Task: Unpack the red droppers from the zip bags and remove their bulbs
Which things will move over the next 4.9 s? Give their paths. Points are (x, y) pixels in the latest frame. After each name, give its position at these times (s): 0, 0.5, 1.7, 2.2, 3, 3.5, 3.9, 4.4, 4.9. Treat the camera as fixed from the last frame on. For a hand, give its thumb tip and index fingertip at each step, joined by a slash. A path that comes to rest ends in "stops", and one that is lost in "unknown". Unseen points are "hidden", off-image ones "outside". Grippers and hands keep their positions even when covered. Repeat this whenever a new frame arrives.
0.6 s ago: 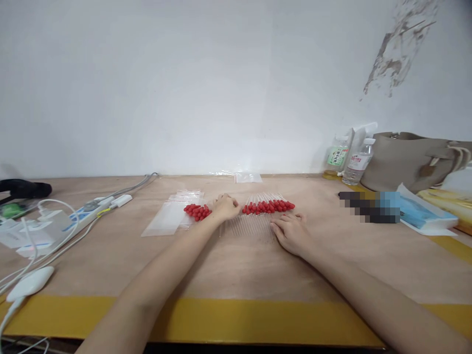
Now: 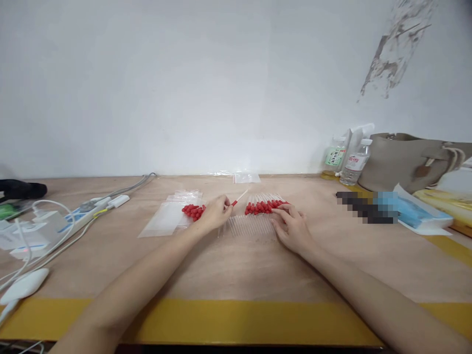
red dropper bulb: (233, 204) (235, 234) (214, 221) (187, 201) hidden hidden hidden hidden hidden
clear glass dropper tube: (243, 194) (249, 235) (263, 225) (280, 224) hidden hidden hidden hidden hidden
red dropper bulb: hidden hidden hidden hidden hidden hidden (246, 203) (232, 229) (239, 234)
left hand: (232, 206)/(230, 209) (231, 237)/(232, 236) (213, 217)/(217, 222) (191, 201)/(189, 202) (239, 208)/(238, 208) (252, 208)/(245, 210) (247, 205)/(243, 211) (228, 232)/(228, 232) (240, 235)/(241, 235)
right hand: (274, 220)/(272, 211) (251, 238)/(248, 232) (271, 226)/(266, 226) (283, 223)/(282, 227) (248, 248)/(253, 225) (226, 239)/(241, 222) (258, 222)/(265, 220) (255, 229)/(253, 219) (249, 236)/(245, 235)

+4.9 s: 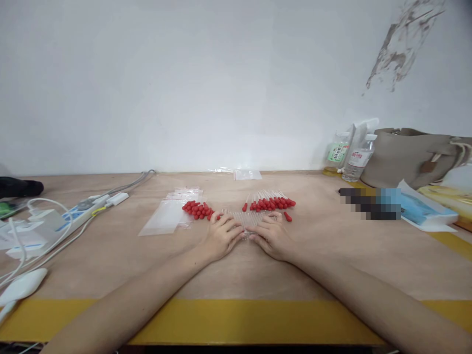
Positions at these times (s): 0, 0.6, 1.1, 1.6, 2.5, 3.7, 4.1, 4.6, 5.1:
red dropper bulb: (242, 232) (241, 239) (209, 204) (191, 200) hidden hidden hidden hidden hidden
clear glass dropper tube: (249, 233) (249, 239) (274, 210) (280, 221) hidden hidden hidden hidden hidden
red dropper bulb: (245, 207) (245, 207) (245, 207) (245, 207) (238, 193) (239, 235) (238, 237) (189, 192) (198, 200)
clear glass dropper tube: (248, 198) (248, 198) (248, 198) (248, 198) (248, 186) (247, 236) (248, 238) (279, 210) (278, 220)
left hand: (243, 233)/(244, 232) (242, 238)/(241, 239) (206, 206)/(211, 206) (198, 200)/(195, 200) (239, 196)/(235, 198) (240, 235)/(241, 236) (239, 237)/(238, 240) (189, 195)/(194, 191) (203, 199)/(201, 196)
right hand: (252, 234)/(248, 233) (261, 237)/(249, 238) (283, 214)/(276, 209) (282, 220)/(278, 219) (292, 204)/(289, 207) (251, 237)/(252, 239) (262, 236)/(253, 237) (284, 211)/(280, 212) (279, 222)/(279, 224)

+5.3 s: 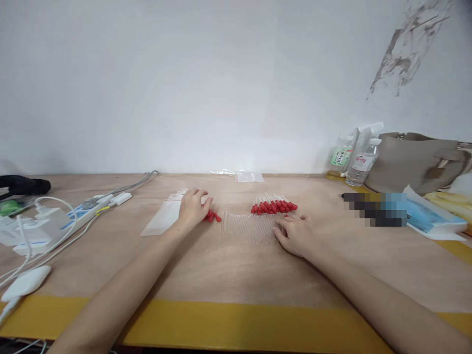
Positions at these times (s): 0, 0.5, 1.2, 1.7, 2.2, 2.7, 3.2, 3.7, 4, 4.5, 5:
red dropper bulb: hidden (257, 205) (233, 227) (240, 236) (243, 241) (201, 196) (183, 197) hidden hidden hidden hidden
clear glass dropper tube: hidden hidden (252, 227) (248, 237) (251, 241) (283, 217) (278, 225) hidden hidden hidden hidden
red dropper bulb: hidden hidden hidden hidden hidden hidden hidden hidden hidden (249, 200) (240, 238)
clear glass dropper tube: hidden hidden hidden hidden hidden hidden hidden hidden hidden (257, 191) (254, 235)
left hand: (212, 198)/(209, 196) (266, 207)/(260, 207) (231, 231)/(231, 228) (245, 240)/(245, 236) (244, 241)/(243, 244) (199, 199)/(205, 197) (193, 198)/(188, 199) (209, 194)/(207, 198) (256, 209)/(249, 207) (248, 201)/(246, 205) (233, 240)/(235, 238)
right hand: (277, 226)/(280, 229) (293, 212)/(290, 217) (261, 234)/(255, 218) (252, 239)/(250, 240) (259, 242)/(254, 242) (290, 218)/(285, 215) (279, 224)/(278, 224) (282, 219)/(280, 222) (285, 218)/(284, 221) (283, 216)/(281, 216) (258, 239)/(252, 227)

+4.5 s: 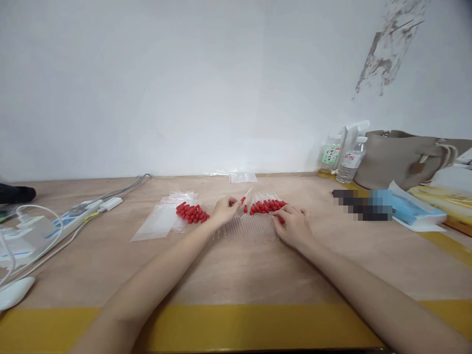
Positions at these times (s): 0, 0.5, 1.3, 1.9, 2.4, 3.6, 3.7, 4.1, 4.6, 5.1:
red dropper bulb: (242, 201) (232, 239) (233, 243) (182, 192) (176, 200) hidden hidden hidden hidden hidden
clear glass dropper tube: (249, 192) (246, 236) (242, 244) (278, 217) (275, 225) hidden hidden hidden hidden hidden
red dropper bulb: (246, 208) (246, 208) (246, 208) (246, 208) (246, 208) (222, 222) (221, 234) (231, 242) (217, 235) (174, 199)
clear glass dropper tube: hidden hidden hidden hidden hidden (240, 216) (241, 231) (241, 241) (261, 229) (273, 225)
left hand: (241, 202)/(239, 206) (225, 241)/(227, 240) (234, 244)/(234, 246) (183, 195)/(187, 193) (184, 199)/(182, 200) (226, 222)/(224, 222) (225, 233)/(222, 233) (236, 243)/(234, 241) (221, 234)/(222, 236) (177, 200)/(175, 196)
right hand: (275, 216)/(273, 216) (250, 239)/(244, 228) (250, 245)/(246, 245) (282, 219)/(279, 218) (277, 223)/(276, 224) (261, 227)/(257, 211) (254, 234)/(249, 219) (247, 242)/(246, 244) (267, 228)/(263, 227) (277, 224)/(273, 223)

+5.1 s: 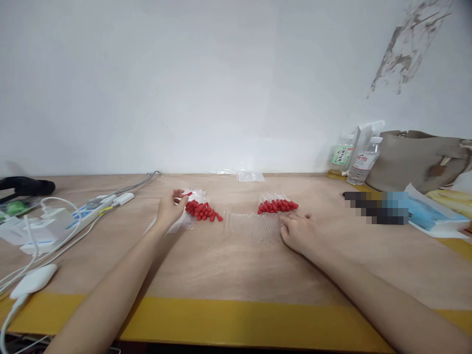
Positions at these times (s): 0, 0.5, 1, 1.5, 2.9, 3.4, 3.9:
red dropper bulb: hidden hidden hidden (249, 199) (245, 238) (230, 228) (230, 226)
clear glass dropper tube: hidden hidden hidden (256, 192) (253, 238) hidden hidden
glass dropper with red bulb: (298, 214) (302, 211) (300, 203) (296, 199) stops
left hand: (187, 197)/(184, 192) (192, 197)/(191, 198) (257, 208)/(252, 206) (251, 201)/(248, 203) (244, 238)/(238, 246) (231, 229)/(231, 232) (231, 228)/(231, 232)
right hand: (286, 224)/(281, 223) (280, 222)/(281, 225) (292, 210)/(290, 219) (298, 204)/(295, 210) (263, 238)/(258, 238) unknown

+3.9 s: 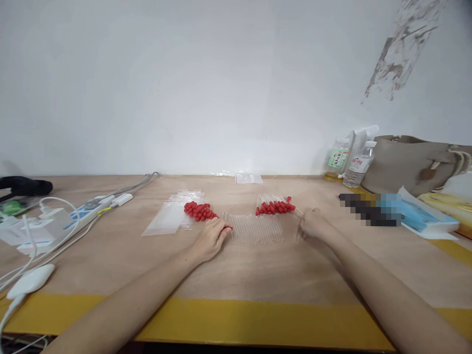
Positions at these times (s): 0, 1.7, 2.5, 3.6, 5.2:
glass dropper with red bulb: (289, 199) (289, 199) (289, 199) (289, 199) (295, 211)
glass dropper with red bulb: hidden (294, 212) (294, 212) (301, 221) (291, 219)
left hand: (229, 229)/(229, 233) (230, 230)/(229, 233) (230, 230)/(230, 233) (293, 215)/(298, 214) (224, 231)/(224, 230)

